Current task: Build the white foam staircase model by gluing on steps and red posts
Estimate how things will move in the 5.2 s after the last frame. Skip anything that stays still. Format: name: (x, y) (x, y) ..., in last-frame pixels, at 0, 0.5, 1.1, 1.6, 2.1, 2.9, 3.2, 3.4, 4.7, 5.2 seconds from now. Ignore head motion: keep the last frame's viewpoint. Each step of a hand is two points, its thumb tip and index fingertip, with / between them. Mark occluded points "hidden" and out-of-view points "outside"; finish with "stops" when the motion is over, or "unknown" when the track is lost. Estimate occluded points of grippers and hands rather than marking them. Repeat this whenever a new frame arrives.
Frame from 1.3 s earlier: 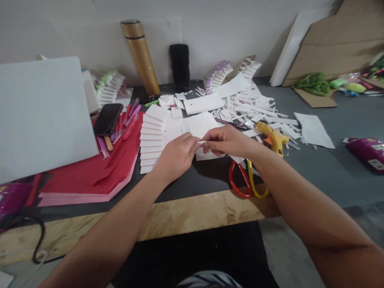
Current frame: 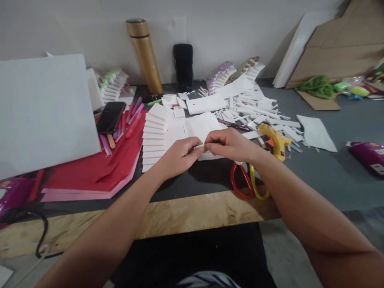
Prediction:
thin white paper strip: (207, 147) (230, 162) (203, 147) (231, 161) (225, 158) (220, 159) (222, 159) (222, 161) (221, 159) (215, 166)
left hand: (203, 148)/(200, 155) (202, 149)/(200, 155) (199, 142)/(202, 156) (203, 145)/(200, 154) (200, 144)/(198, 150) (198, 142)/(195, 149) (197, 145)/(195, 149) (196, 145)/(195, 147) (200, 142)/(199, 150) (195, 145)/(195, 147)
right hand: (207, 148)/(209, 152) (206, 149)/(208, 153) (206, 146)/(209, 150) (206, 145)/(208, 150) (204, 144)/(208, 150) (198, 138)/(204, 147) (202, 140)/(204, 148) (201, 139)/(205, 147) (201, 138)/(207, 144) (196, 140)/(204, 146)

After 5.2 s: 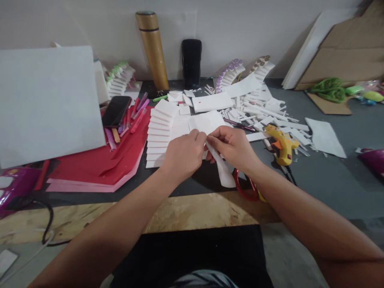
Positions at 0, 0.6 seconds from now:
left hand: (200, 143)/(200, 145) (207, 136)/(209, 147)

